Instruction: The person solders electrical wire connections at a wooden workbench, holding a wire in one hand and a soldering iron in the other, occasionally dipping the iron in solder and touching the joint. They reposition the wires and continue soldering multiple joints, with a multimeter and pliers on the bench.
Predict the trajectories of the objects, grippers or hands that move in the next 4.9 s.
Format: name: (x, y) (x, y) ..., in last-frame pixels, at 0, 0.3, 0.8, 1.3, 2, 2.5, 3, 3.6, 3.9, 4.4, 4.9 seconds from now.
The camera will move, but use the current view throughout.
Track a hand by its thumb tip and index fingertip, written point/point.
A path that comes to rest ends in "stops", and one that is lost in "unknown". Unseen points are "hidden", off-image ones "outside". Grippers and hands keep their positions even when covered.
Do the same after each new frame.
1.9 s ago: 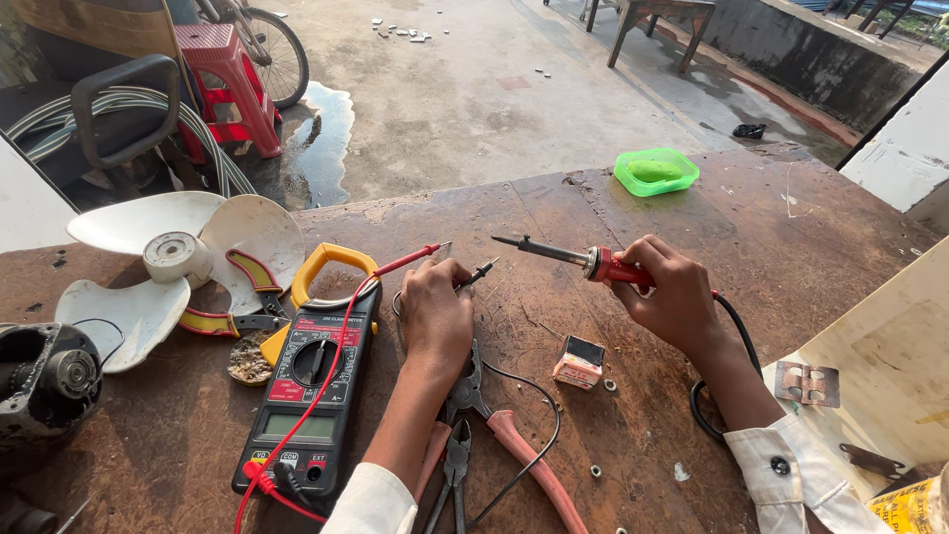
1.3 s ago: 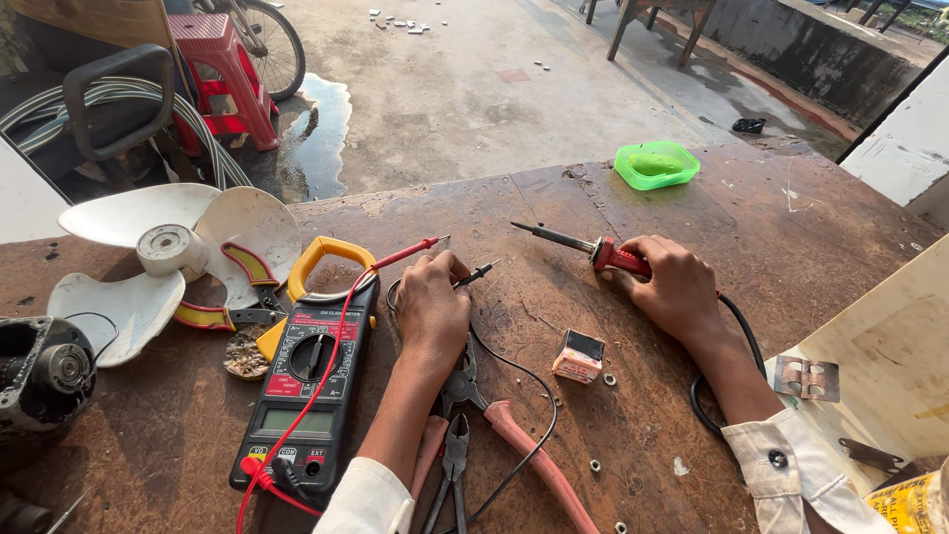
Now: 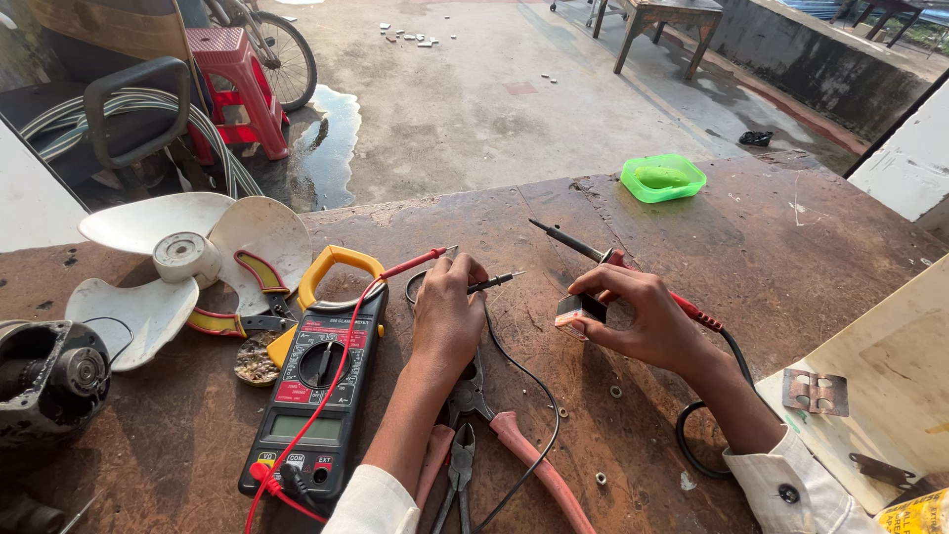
small black and orange box: (580, 314) (575, 313) (581, 320) (579, 319) (577, 308) (573, 301) (575, 305) (564, 304) stops
black multimeter probe: (491, 283) (485, 286) (461, 279) (459, 281) (469, 293) stops
left hand: (482, 296)/(479, 280) (476, 296)/(453, 244) (460, 294)/(444, 284) (455, 295)/(443, 277) (447, 279)/(435, 253) (456, 274)/(437, 261) (471, 293)/(458, 288) (492, 278)/(469, 278) (487, 278)/(465, 275) (499, 302)/(449, 260) (495, 343)/(436, 240)
right hand: (578, 325)/(573, 292) (566, 333)/(565, 287) (566, 336)/(567, 297) (567, 334)/(565, 296) (567, 331)/(560, 280) (572, 329)/(562, 274) (572, 326)/(573, 290) (557, 326)/(569, 287) (554, 333)/(573, 285) (675, 248)/(673, 235) (625, 264)/(638, 260)

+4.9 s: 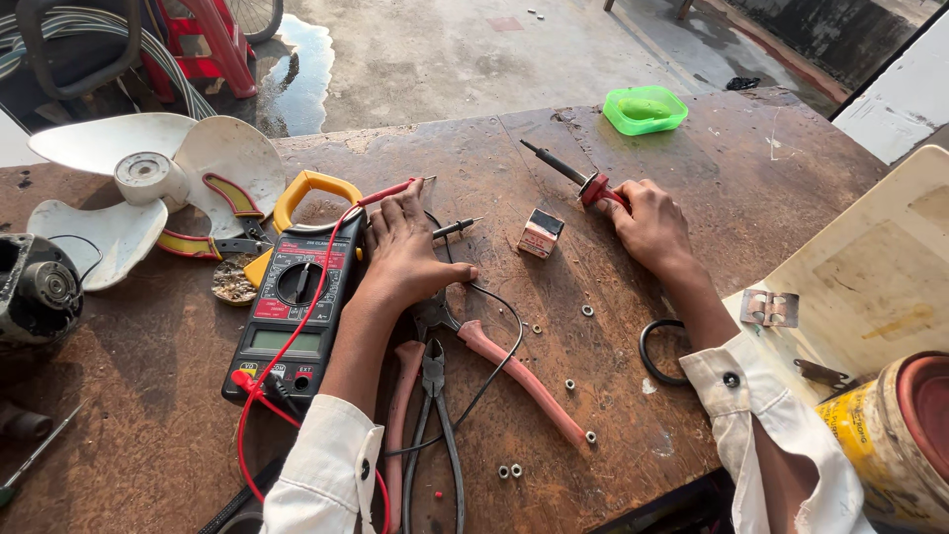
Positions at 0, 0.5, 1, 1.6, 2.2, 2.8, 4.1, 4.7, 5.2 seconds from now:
red-handled soldering iron: (593, 188) (624, 199) (631, 213) (656, 262) (622, 275) (624, 275) (649, 276) (645, 278) (640, 279)
left hand: (475, 280)/(415, 177) (446, 258)/(411, 198) (434, 244)/(395, 190) (437, 243)/(400, 191) (436, 251)/(403, 195) stops
right hand: (604, 204)/(617, 200) (636, 219)/(638, 186) (658, 217)/(641, 190) (675, 259)/(667, 227) (646, 275)/(631, 248) (646, 279)/(629, 251) (668, 276)/(650, 250) (666, 277)/(645, 252) (664, 278)/(640, 251)

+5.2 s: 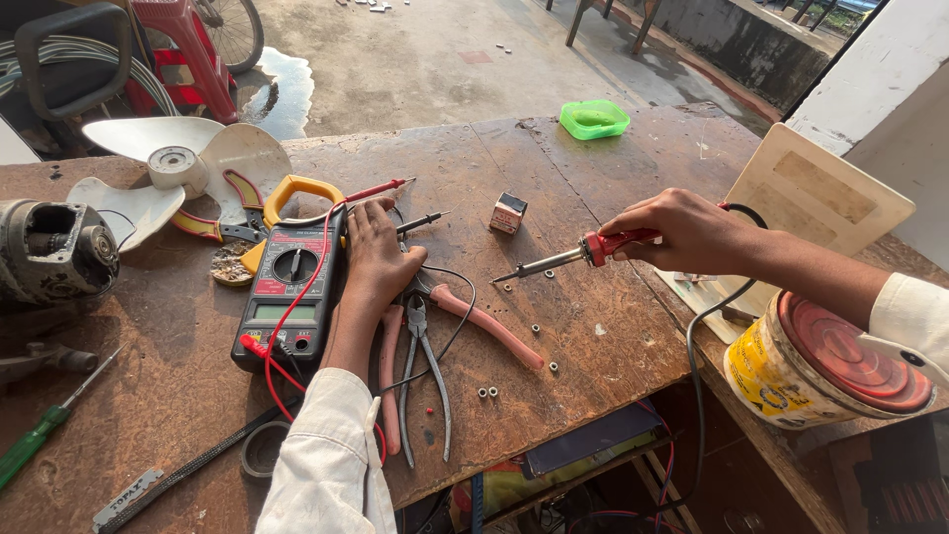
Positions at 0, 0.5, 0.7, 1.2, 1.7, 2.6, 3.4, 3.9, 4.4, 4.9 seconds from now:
red-handled soldering iron: (593, 249) (588, 249) (587, 251) (586, 253) (586, 237) (582, 176) (576, 210) (580, 212) (583, 200) (583, 191)
black multimeter probe: (420, 223) (420, 223) (420, 223) (420, 223) (420, 223) (420, 223) (425, 219) (435, 204) (416, 206) (416, 206)
left hand: (418, 252)/(389, 204) (418, 252)/(389, 204) (418, 253)/(391, 205) (417, 252)/(390, 205) (420, 253)/(393, 205) (410, 245)/(393, 210) (416, 247)/(407, 239) (426, 235)/(412, 213) (498, 252)/(497, 234) (505, 250)/(494, 217)
right hand: (619, 259)/(598, 238) (617, 259)/(594, 236) (617, 259)/(592, 238) (616, 261)/(589, 239) (615, 247)/(589, 224) (600, 192)/(593, 170) (594, 220)/(587, 203) (600, 223)/(592, 206) (602, 211)/(594, 192) (598, 202)/(595, 182)

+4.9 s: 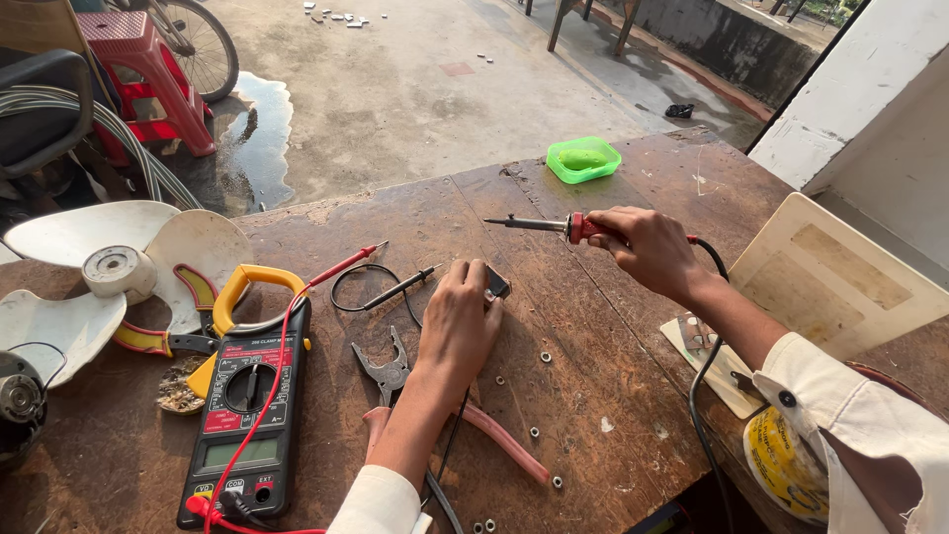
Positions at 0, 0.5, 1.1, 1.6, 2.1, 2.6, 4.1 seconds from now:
red-handled soldering iron: (575, 228) (571, 184) (571, 243) stops
small black and orange box: (492, 286) (463, 290) hidden hidden hidden hidden (439, 268)
left hand: (497, 301)/(483, 267) (479, 288)/(463, 276) (437, 296)/(453, 261) (439, 291)/(448, 252) (430, 294)/(453, 251) stops
right hand: (592, 240)/(588, 218) (579, 195)/(586, 175) (589, 252)/(582, 232) (589, 257)/(580, 235) stops

